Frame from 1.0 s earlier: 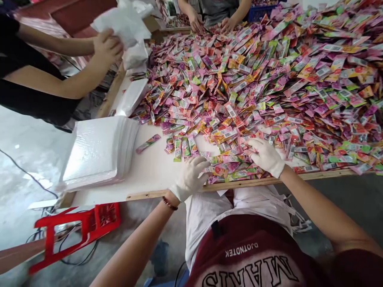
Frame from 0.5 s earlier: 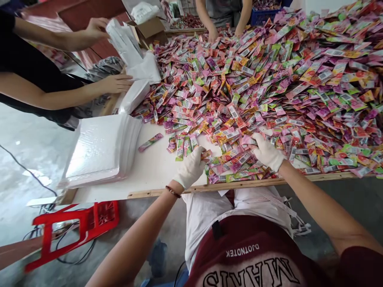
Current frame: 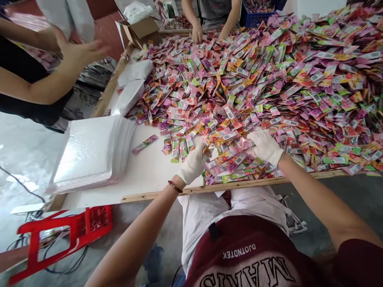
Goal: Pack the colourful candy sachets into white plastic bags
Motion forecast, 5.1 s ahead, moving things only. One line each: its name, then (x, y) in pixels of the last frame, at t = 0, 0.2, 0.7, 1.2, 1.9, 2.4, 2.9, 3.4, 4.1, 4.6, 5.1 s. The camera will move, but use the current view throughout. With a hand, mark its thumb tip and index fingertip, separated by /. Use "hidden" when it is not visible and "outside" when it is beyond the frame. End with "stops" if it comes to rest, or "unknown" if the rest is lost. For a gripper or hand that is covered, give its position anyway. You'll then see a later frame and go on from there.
bunch of orange and purple candy sachets: (207, 150) (226, 147) (225, 153) (214, 149) (196, 156) (202, 166) (209, 163) (213, 148) (218, 150) (246, 156) (150, 154)
bunch of pink candy sachets: (246, 144) (237, 162) (243, 159) (251, 142) (279, 130) (308, 109) (296, 117) (281, 126) (262, 135) (268, 145) (263, 144)
left hand: (208, 153)/(210, 149) (227, 155)/(226, 148) (226, 162)/(227, 153) (213, 156)/(215, 146) (210, 160)/(205, 163) (219, 171)/(212, 168) (221, 162)/(213, 166) (214, 153)/(217, 150) (215, 154)/(224, 147) (242, 162)/(244, 156) (169, 156)/(163, 156)
right hand: (253, 147)/(246, 142) (244, 163)/(236, 158) (252, 162)/(240, 156) (256, 149)/(249, 143) (278, 136)/(279, 124) (314, 113)/(312, 112) unknown

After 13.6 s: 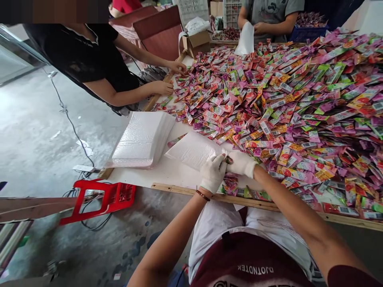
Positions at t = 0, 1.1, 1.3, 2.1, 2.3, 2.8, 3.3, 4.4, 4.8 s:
bunch of orange and purple candy sachets: (227, 159) (228, 119) (225, 114) (219, 120) (226, 159) hidden hidden hidden hidden
white padded plastic bag: (194, 151) (223, 147) (225, 140) (231, 137) (239, 170) (234, 182) (226, 193) (230, 196) (234, 192)
left hand: (224, 161)/(225, 156) (211, 126)/(206, 133) (213, 119)/(206, 124) (201, 116)/(199, 119) (217, 148)/(218, 150) (239, 223)/(235, 236) (211, 232)/(213, 246) (211, 218)/(207, 229) (206, 217)/(214, 208)
right hand: (227, 167)/(226, 161) (239, 117)/(253, 126) (240, 111)/(251, 113) (249, 119)/(264, 125) (256, 184)/(269, 193) (248, 213)/(241, 204) unknown

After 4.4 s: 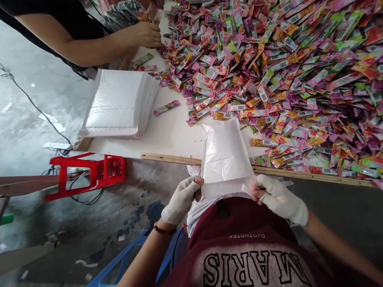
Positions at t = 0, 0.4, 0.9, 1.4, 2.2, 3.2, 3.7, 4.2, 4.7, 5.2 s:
white padded plastic bag: (225, 158) (224, 157) (219, 147) (205, 180) outside stops
bunch of mixed colourful candy sachets: hidden hidden hidden hidden hidden hidden hidden (283, 134) (274, 141) (262, 144)
bunch of pink and green candy sachets: hidden hidden hidden hidden hidden hidden hidden hidden (244, 137) (236, 139)
left hand: (204, 182)/(201, 192) (200, 182)/(207, 173) (205, 168)/(201, 178) (201, 179)/(208, 177) (265, 135)/(269, 121) (230, 143)/(229, 143) (240, 133)/(242, 126) (250, 137)/(248, 131) (238, 144)/(241, 137) (230, 143)/(231, 139)
right hand: (254, 195)/(253, 198) (262, 178)/(251, 170) (243, 160)/(240, 155) (247, 173)/(236, 142) (284, 139)/(288, 129) (273, 141)/(271, 140) (272, 151)/(270, 143) (282, 140)/(283, 130) (277, 149)/(270, 138) (269, 153)/(260, 144)

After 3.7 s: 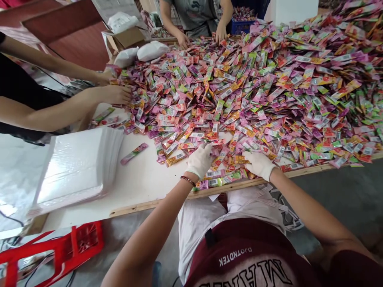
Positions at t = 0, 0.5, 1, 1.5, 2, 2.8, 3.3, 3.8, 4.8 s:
bunch of mixed colourful candy sachets: hidden (250, 146) (243, 155) (233, 161) (233, 163) (258, 157) (274, 153) (274, 157) (253, 143)
bunch of pink and green candy sachets: hidden hidden (216, 160) (208, 165) (193, 179) (224, 158) (239, 163) (228, 168) (239, 154)
left hand: (211, 157)/(212, 150) (222, 157)/(218, 152) (212, 168)/(214, 160) (203, 171)/(204, 166) (189, 185)/(190, 183) (226, 169)/(225, 159) (238, 169)/(237, 164) (228, 172)/(229, 167) (241, 162)/(237, 152)
right hand: (246, 164)/(242, 156) (250, 152)/(249, 142) (247, 161)/(240, 153) (241, 167)/(232, 161) (239, 170)/(232, 166) unknown

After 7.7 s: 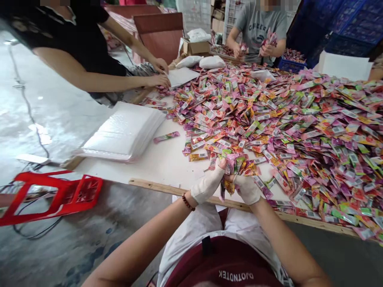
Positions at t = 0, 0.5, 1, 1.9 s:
bunch of mixed colourful candy sachets: (233, 168) (224, 171) (226, 172) (229, 173)
white padded plastic bag: (117, 130) (127, 131) (196, 165) (200, 157)

